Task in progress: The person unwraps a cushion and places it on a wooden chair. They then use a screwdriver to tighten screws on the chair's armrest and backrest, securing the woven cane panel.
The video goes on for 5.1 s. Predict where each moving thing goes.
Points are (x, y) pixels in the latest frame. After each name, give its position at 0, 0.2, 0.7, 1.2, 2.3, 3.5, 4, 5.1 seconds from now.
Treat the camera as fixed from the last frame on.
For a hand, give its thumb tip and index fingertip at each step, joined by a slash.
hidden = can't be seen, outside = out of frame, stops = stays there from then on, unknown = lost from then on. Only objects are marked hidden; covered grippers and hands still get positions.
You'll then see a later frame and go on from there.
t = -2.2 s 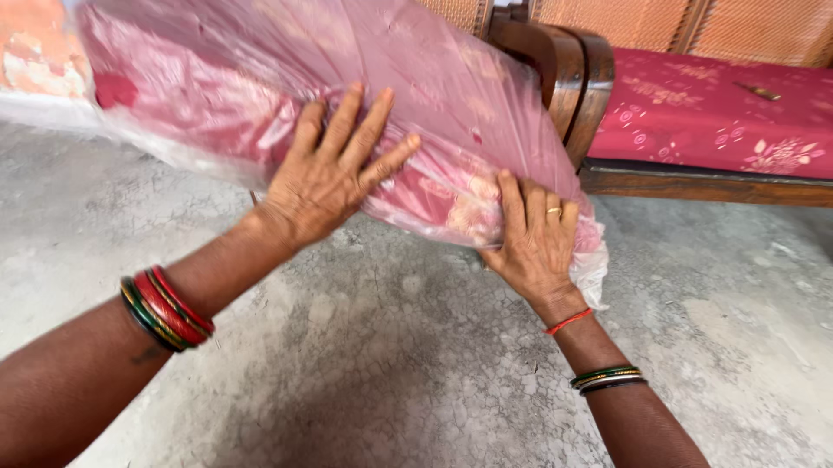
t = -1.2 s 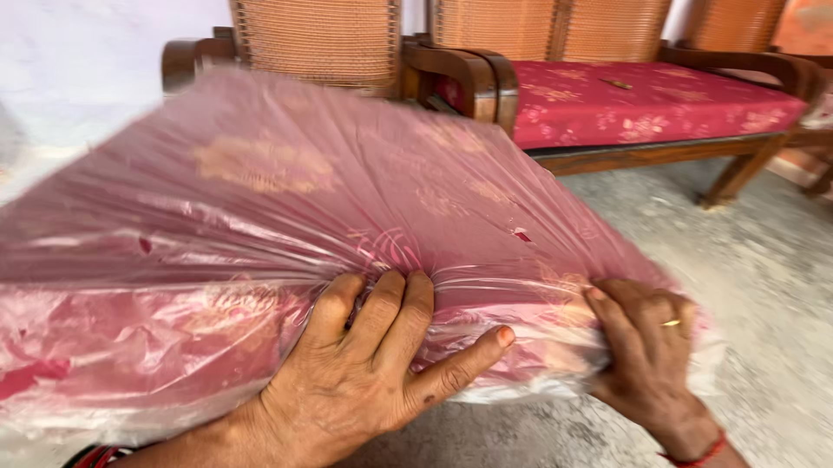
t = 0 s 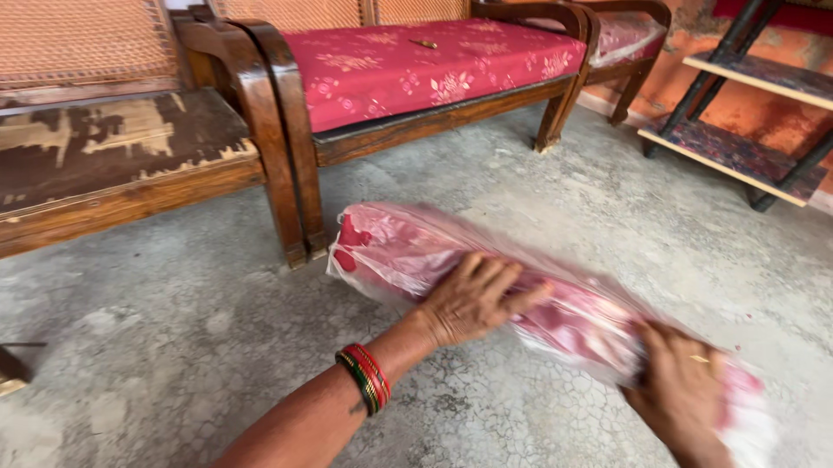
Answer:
plastic-wrapped pink floral cushion: (540, 299) (500, 280) (483, 271) (491, 273) (450, 197) stops
left hand: (508, 291)/(550, 286) (458, 284)/(500, 267) (447, 316)/(480, 273) (443, 298)/(467, 281) (323, 137)/(338, 115) (368, 74)/(363, 45) (405, 66)/(402, 51) (397, 67)/(388, 62)
right hand: (628, 386)/(643, 324) (568, 349)/(577, 297) (533, 345)/(541, 292) (508, 357)/(510, 312) (347, 140)/(357, 132) (371, 56)/(374, 49) (413, 64)/(416, 58) (430, 63)/(431, 61)

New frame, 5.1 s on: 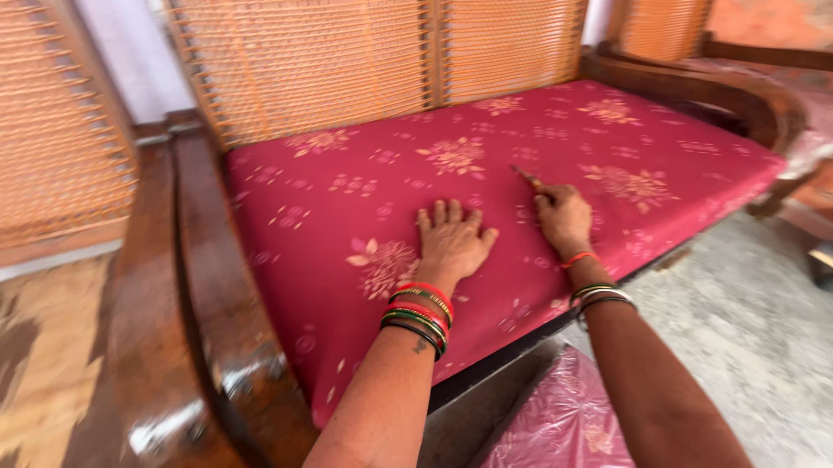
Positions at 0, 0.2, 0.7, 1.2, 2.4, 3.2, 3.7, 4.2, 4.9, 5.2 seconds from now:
small amber screwdriver: (534, 182) (538, 179) (529, 189) (529, 213) outside outside outside outside outside outside
left hand: (494, 229)/(475, 206) (482, 248)/(465, 220) (462, 300)/(441, 258) (400, 404)/(415, 352) outside/(53, 405) outside/(72, 395) outside/(111, 392) outside/(110, 392) outside/(119, 387) outside/(122, 387)
right hand: (541, 197)/(541, 190) (545, 190)/(546, 184) (540, 198)/(539, 198) (547, 227)/(541, 221) outside/(279, 464) outside outside outside outside outside

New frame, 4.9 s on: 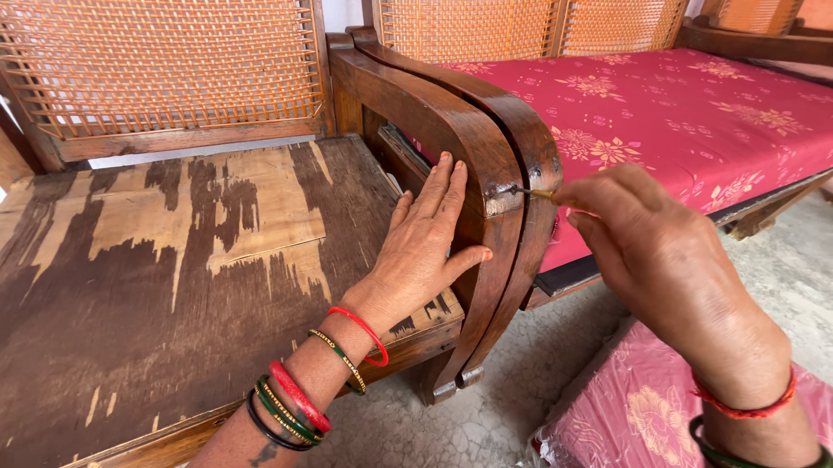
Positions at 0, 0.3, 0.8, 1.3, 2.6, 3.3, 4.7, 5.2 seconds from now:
small amber screwdriver: (557, 196) (551, 202) (569, 190) (569, 196) (572, 191) (571, 192) (483, 172) (512, 199)
left hand: (492, 257)/(459, 163) (490, 260)/(459, 164) (493, 260)/(462, 163) (491, 258)/(460, 163) (492, 259)/(463, 164) (493, 261)/(464, 164) (490, 188)/(486, 140) (521, 214)/(517, 167)
right hand: (576, 215)/(571, 195) (568, 223)/(564, 203) (572, 194)/(574, 177) (576, 206)/(580, 191) (596, 208)/(591, 191) (581, 199)/(576, 181) (544, 184)/(548, 145) (545, 187)/(558, 131)

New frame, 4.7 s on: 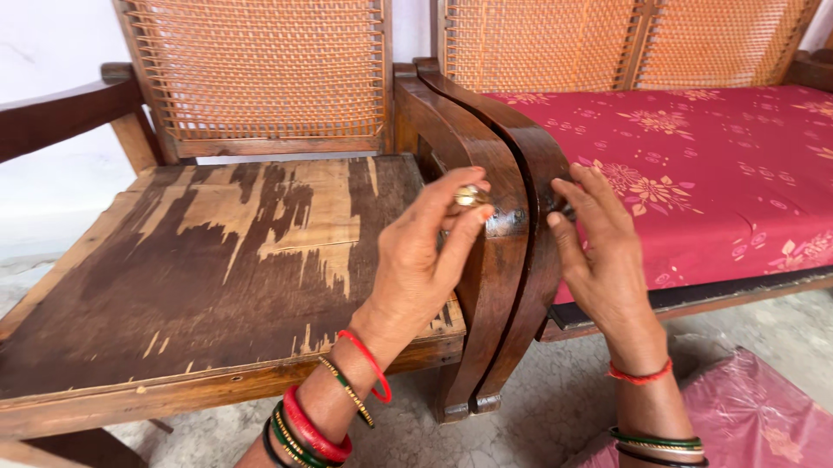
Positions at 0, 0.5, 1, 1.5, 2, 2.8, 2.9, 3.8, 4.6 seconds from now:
small amber screwdriver: (474, 198) (494, 224) (510, 226) (514, 230) (527, 231) (554, 232) (559, 226) (550, 215) (574, 237)
left hand: (481, 213)/(477, 171) (504, 239)/(498, 196) (516, 241)/(515, 206) (521, 242)/(521, 208) (531, 244)/(534, 208) (568, 245)/(552, 210) (574, 240)/(560, 205) (566, 238)/(558, 186) (577, 253)/(580, 218)
right hand: (552, 217)/(559, 180) (557, 220)/(574, 168) (562, 228)/(584, 165) (536, 245)/(541, 179) (524, 256)/(544, 186) (521, 253)/(543, 189) stops

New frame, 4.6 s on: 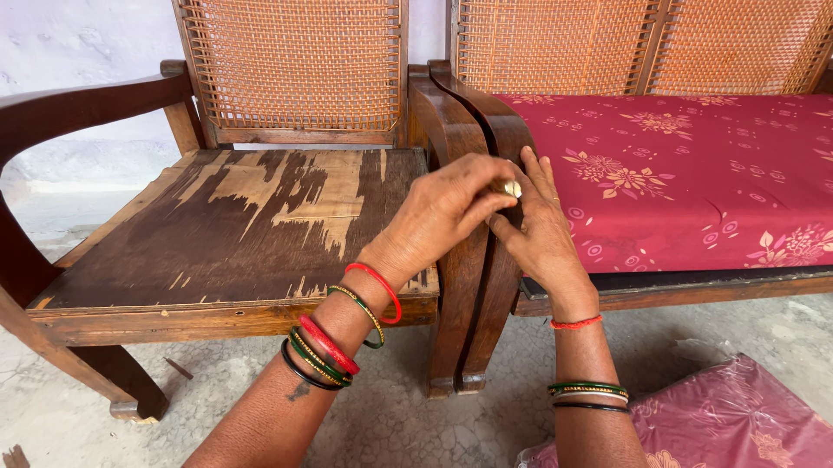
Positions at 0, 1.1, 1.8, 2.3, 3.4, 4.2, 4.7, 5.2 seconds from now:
small amber screwdriver: (506, 189) (495, 164) (505, 198) (511, 210) (511, 234) (577, 180) (568, 176) (563, 165)
left hand: (510, 203)/(510, 171) (508, 180)/(509, 148) (505, 206)/(507, 175) (503, 217)/(507, 191) (498, 249)/(499, 220) (476, 262)/(461, 190) stops
right hand: (486, 218)/(505, 164) (485, 219)/(505, 161) (489, 218)/(504, 163) (494, 220)/(503, 163) (507, 254)/(510, 218) (589, 189)/(599, 173) (576, 189)/(580, 172) (562, 157)/(572, 172)

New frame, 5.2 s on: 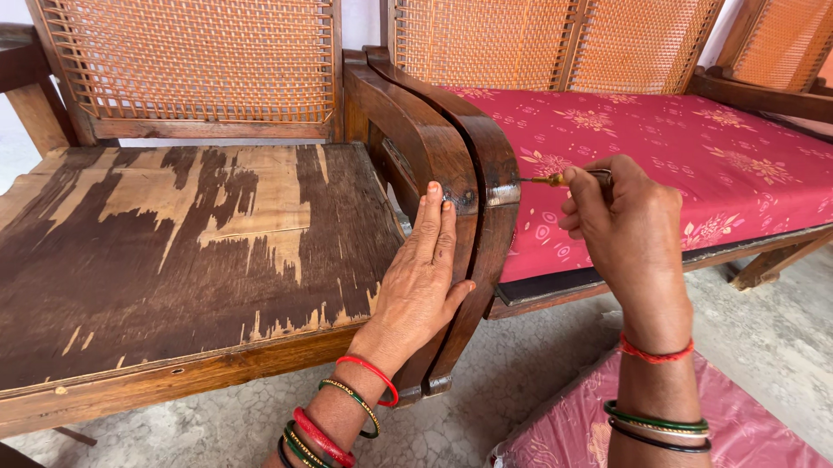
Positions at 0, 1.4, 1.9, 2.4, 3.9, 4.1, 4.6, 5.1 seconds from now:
small amber screwdriver: (568, 178) (568, 187) (566, 188) (581, 189) (566, 185) (565, 184) (569, 185) (565, 195)
right hand: (569, 171)/(575, 185) (567, 185)/(589, 198) (567, 194)/(580, 183) (583, 194)/(593, 183) (564, 189)/(588, 184) (561, 182)/(592, 188) (568, 189)/(594, 185) (570, 196)/(584, 190)

